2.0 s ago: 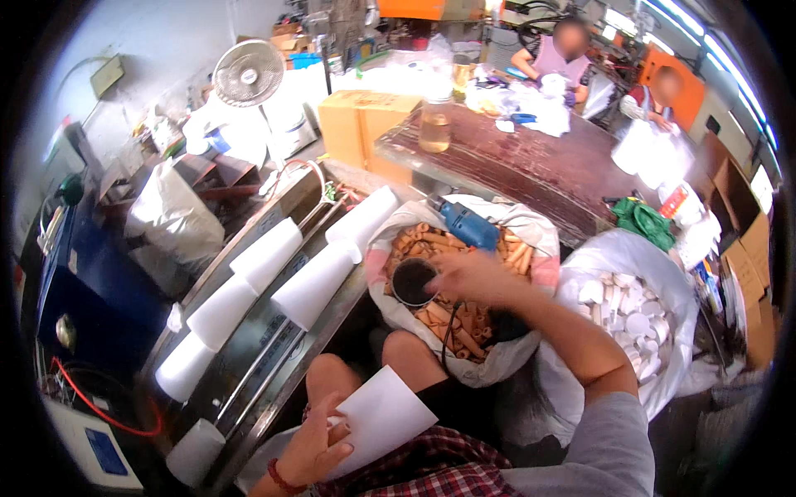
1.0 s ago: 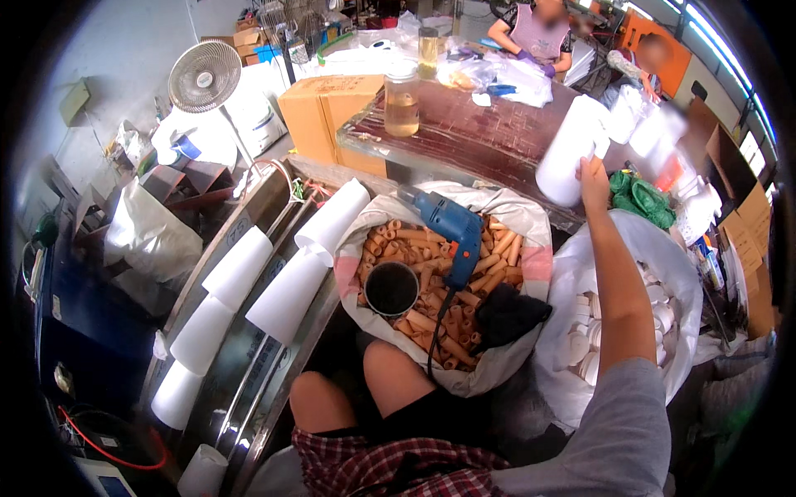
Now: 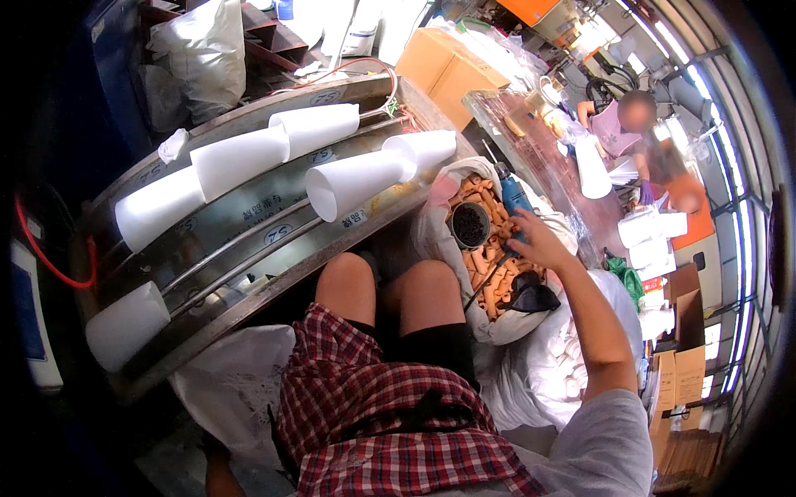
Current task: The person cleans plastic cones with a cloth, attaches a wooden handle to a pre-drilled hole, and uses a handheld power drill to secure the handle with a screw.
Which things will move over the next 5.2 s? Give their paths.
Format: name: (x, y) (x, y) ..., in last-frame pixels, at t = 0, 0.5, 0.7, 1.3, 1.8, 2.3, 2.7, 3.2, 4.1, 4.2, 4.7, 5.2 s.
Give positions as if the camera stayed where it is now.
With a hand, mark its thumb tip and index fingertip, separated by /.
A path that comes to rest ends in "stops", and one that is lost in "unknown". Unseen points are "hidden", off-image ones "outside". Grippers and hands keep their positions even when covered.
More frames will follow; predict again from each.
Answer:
white plastic cone jug: (127, 326) (127, 326) (127, 326) (127, 326) (127, 326) (127, 326) (127, 326) (127, 326) (116, 285) (117, 301) (206, 189) (225, 153)
white plastic cone jug: hidden hidden hidden (177, 458) (262, 410) (278, 368) (261, 213) (277, 223) stops
black and yellow cloth: (531, 294) (531, 294) (531, 294) (531, 294) (531, 294) (531, 294) (534, 292) (545, 292) (429, 295) (427, 293) (249, 183) (289, 108)
left hand: (144, 403)/(138, 409) (146, 406)/(140, 414) (150, 424)/(146, 432) (156, 489)/(161, 473) (203, 399)/(216, 393) (179, 364)/(197, 346) (200, 216)/(206, 223) (187, 242)/(173, 249) (134, 283)/(118, 269) (119, 272)/(97, 254) (205, 196)/(168, 175) (213, 195)/(178, 190)
right hand: (512, 244)/(511, 218) (504, 266)/(502, 247) (461, 272)/(456, 251) (321, 449)/(288, 437) (307, 437)/(265, 420) (325, 413)/(302, 388) (516, 296)/(529, 278) (569, 286)/(559, 278) (431, 312)/(430, 297) (430, 304)/(428, 294) (253, 146)/(250, 135) (295, 116)/(303, 105)

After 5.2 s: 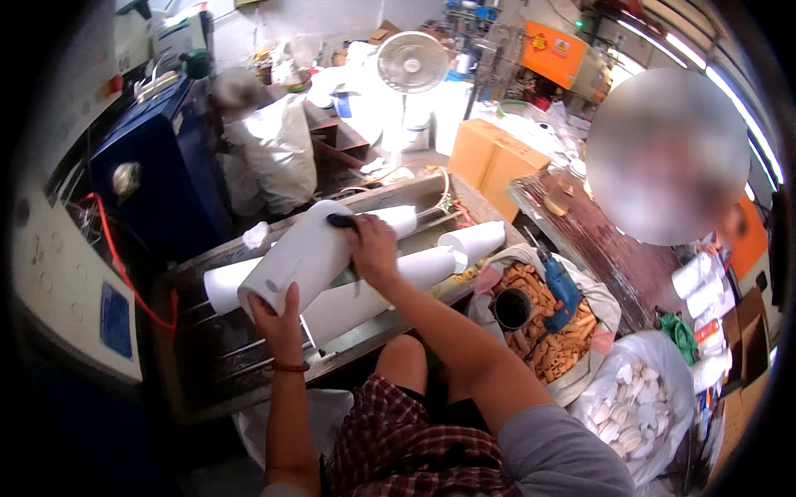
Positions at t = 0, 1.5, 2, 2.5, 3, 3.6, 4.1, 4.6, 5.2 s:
white plastic cone jug: (298, 258) (424, 279) (400, 393) (406, 398) (410, 404) (418, 408) (421, 413) (430, 417) (437, 422)
black and yellow cloth: (345, 224) (445, 285) (580, 348) hidden hidden hidden (573, 351) stops
wooden handle: hidden hidden hidden hidden hidden (513, 281) (399, 375) (394, 381) (402, 391)
left hand: (290, 286)/(262, 278) (352, 286)/(334, 276) (332, 371)/(339, 367) (344, 385)/(333, 371) (346, 384)/(340, 372) (359, 407)/(367, 390) (388, 393)/(369, 374) (404, 406)/(371, 383) (411, 420)/(378, 383)
right hand: (350, 229)/(355, 220) (474, 326)/(474, 323) (563, 368)/(560, 365) (530, 294)/(532, 292) (528, 300)/(529, 295) (509, 292)/(515, 274) (406, 384)/(399, 366) (406, 389)/(402, 377) (399, 404)/(402, 390)

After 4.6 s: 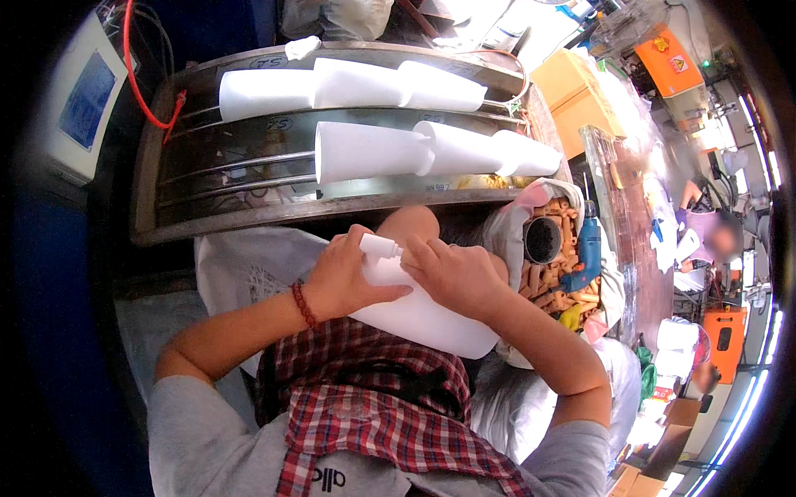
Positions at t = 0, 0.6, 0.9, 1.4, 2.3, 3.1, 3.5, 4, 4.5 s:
white plastic cone jug: (425, 317) (432, 327) (438, 325) (428, 307) (472, 140) (431, 128) (425, 130) (419, 143) (411, 120)
wooden handle: (405, 255) (411, 272) (409, 263) (405, 248) (414, 172) (380, 178) (375, 182) (368, 190) (362, 179)
round white lid: hidden hidden hidden (579, 413) (565, 245) (507, 190) (503, 186) (488, 187) (497, 170)
left hand: (402, 290)/(375, 246) (400, 311)/(384, 250) (403, 295)/(405, 246) (406, 268)/(404, 248) (437, 173)/(445, 177) (415, 180)/(419, 179) (410, 181)/(416, 181) (403, 190)/(411, 195) (400, 179)/(410, 178)
right hand: (415, 271)/(417, 254) (401, 287)/(410, 270) (421, 284)/(423, 263) (581, 411)/(594, 410) (546, 274)/(601, 241) (495, 224)/(516, 174) (487, 217)/(520, 169) (500, 218)/(479, 204) (484, 201)/(527, 143)

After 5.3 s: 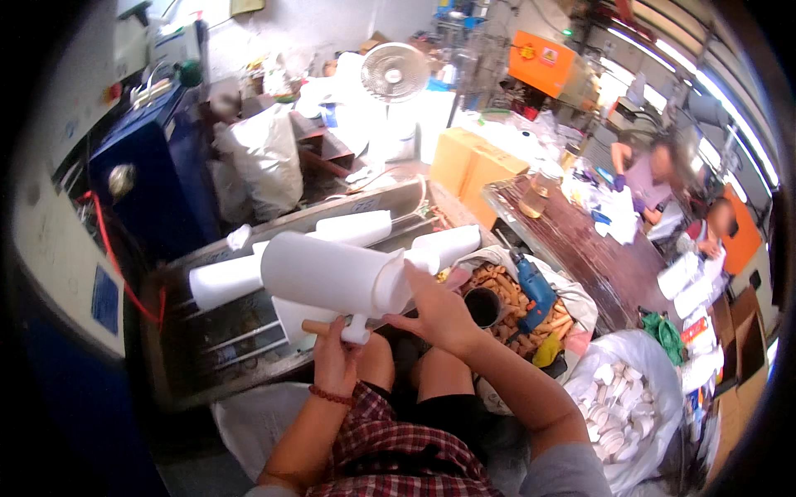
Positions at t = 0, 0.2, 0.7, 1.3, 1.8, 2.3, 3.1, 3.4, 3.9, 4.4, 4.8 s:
white plastic cone jug: (333, 273) (334, 271) (334, 274) (333, 296) (400, 413) (405, 411) (405, 411) (405, 411) (405, 411) (405, 411) (406, 425)
blue power drill: (535, 287) (535, 287) (535, 287) (535, 287) (534, 287) (534, 286) (488, 361) stops
wooden handle: (316, 328) (316, 324) (314, 328) (357, 358) (388, 378) (393, 373) (393, 373) (393, 373) (393, 373) (393, 373) (384, 395)
small black screw: hidden hidden hidden hidden hidden hidden (389, 325) (392, 325) (394, 325) (393, 323) (384, 340)
left hand: (338, 318)/(344, 314) (339, 313)/(345, 311) (335, 318)/(341, 317) (312, 321)/(320, 316) (384, 372)/(380, 364) (464, 319)/(460, 312) (383, 324)/(386, 322) (387, 327)/(389, 322) (391, 325)/(393, 319) (395, 326)/(391, 316) (381, 400)/(380, 391)
right hand: (391, 318)/(411, 260) (384, 313)/(407, 269) (408, 319)/(416, 276) (465, 340)/(453, 331) (545, 303)/(533, 305) (540, 296)/(526, 297) (513, 377)/(499, 379) (515, 383)/(498, 387) (515, 383)/(498, 386) (513, 383)/(498, 384) (518, 381)/(500, 391)

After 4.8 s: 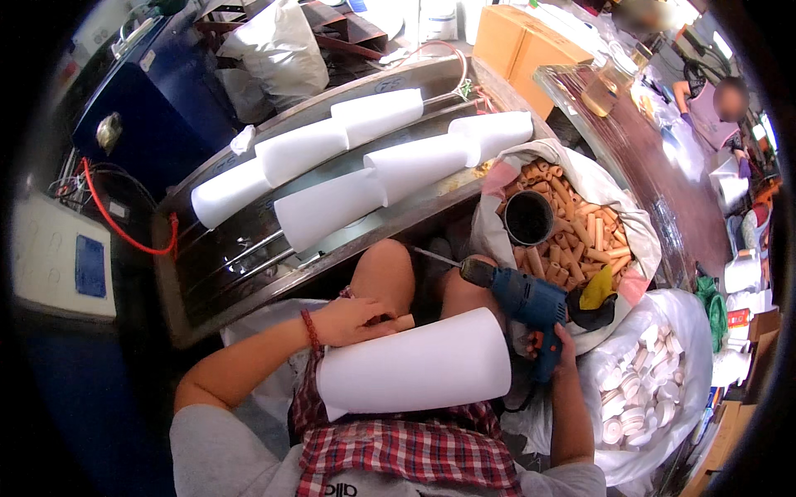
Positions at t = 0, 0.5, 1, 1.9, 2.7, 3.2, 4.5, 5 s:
white plastic cone jug: (417, 365) (368, 334) (375, 334) (383, 351) (374, 387) (407, 340) (711, 213) (711, 213)
blue power drill: (529, 299) (526, 308) (525, 312) (531, 312) (606, 209) (592, 204) stops
wooden handle: (396, 324) (351, 276) (364, 270) (371, 293) (355, 339) (381, 332) hidden hidden
small black screw: (409, 247) (392, 271) (384, 277) hidden hidden hidden hidden hidden
left hand: (390, 333)/(392, 319) (351, 293)/(343, 285) (364, 275)/(362, 269) (368, 309)/(366, 290) (380, 362)/(349, 345) (405, 363)/(391, 280) (206, 367)/(197, 363) (281, 403)/(271, 387)
right hand: (559, 323)/(537, 328) (557, 332)/(536, 329) (556, 335)/(535, 328) (565, 333)/(547, 319) (615, 239)/(599, 236) (568, 255)/(560, 248) (671, 232)/(684, 228) (583, 263)/(586, 244)

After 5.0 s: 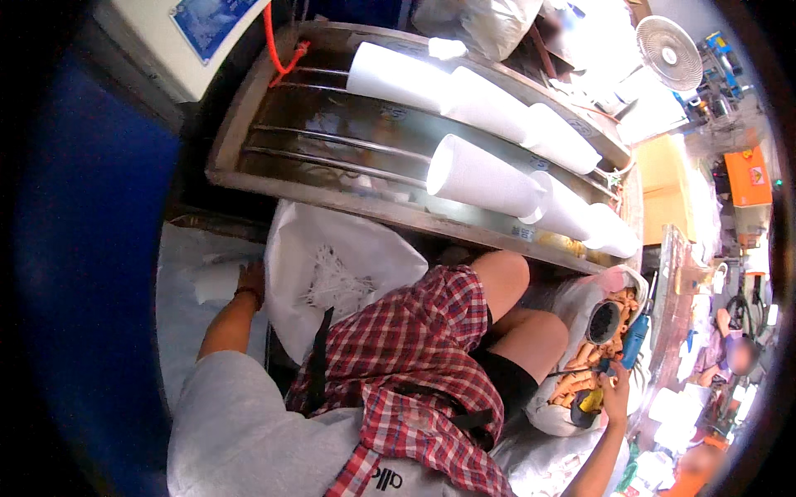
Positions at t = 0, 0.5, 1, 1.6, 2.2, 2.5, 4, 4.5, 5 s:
white plastic cone jug: (219, 283) (210, 267) (200, 248) (340, 284) (362, 261) (364, 144) (394, 145) stops
black and yellow cloth: (587, 405) (587, 405) (587, 405) (587, 405) (587, 405) (587, 405) (603, 402) (562, 303) (536, 294)
left hand: (258, 293)/(258, 271) (258, 270)/(252, 254) (160, 253)/(165, 258) (276, 231)/(289, 239) (281, 202)/(305, 204) (282, 108)/(294, 115) unknown
right hand: (605, 378)/(613, 366) (585, 381)/(593, 367) (502, 347)/(506, 326) (368, 355)/(385, 314) (408, 345)/(418, 313) (537, 349)/(553, 328) (611, 420)/(616, 400) (577, 302)/(573, 283) (557, 288)/(545, 270)

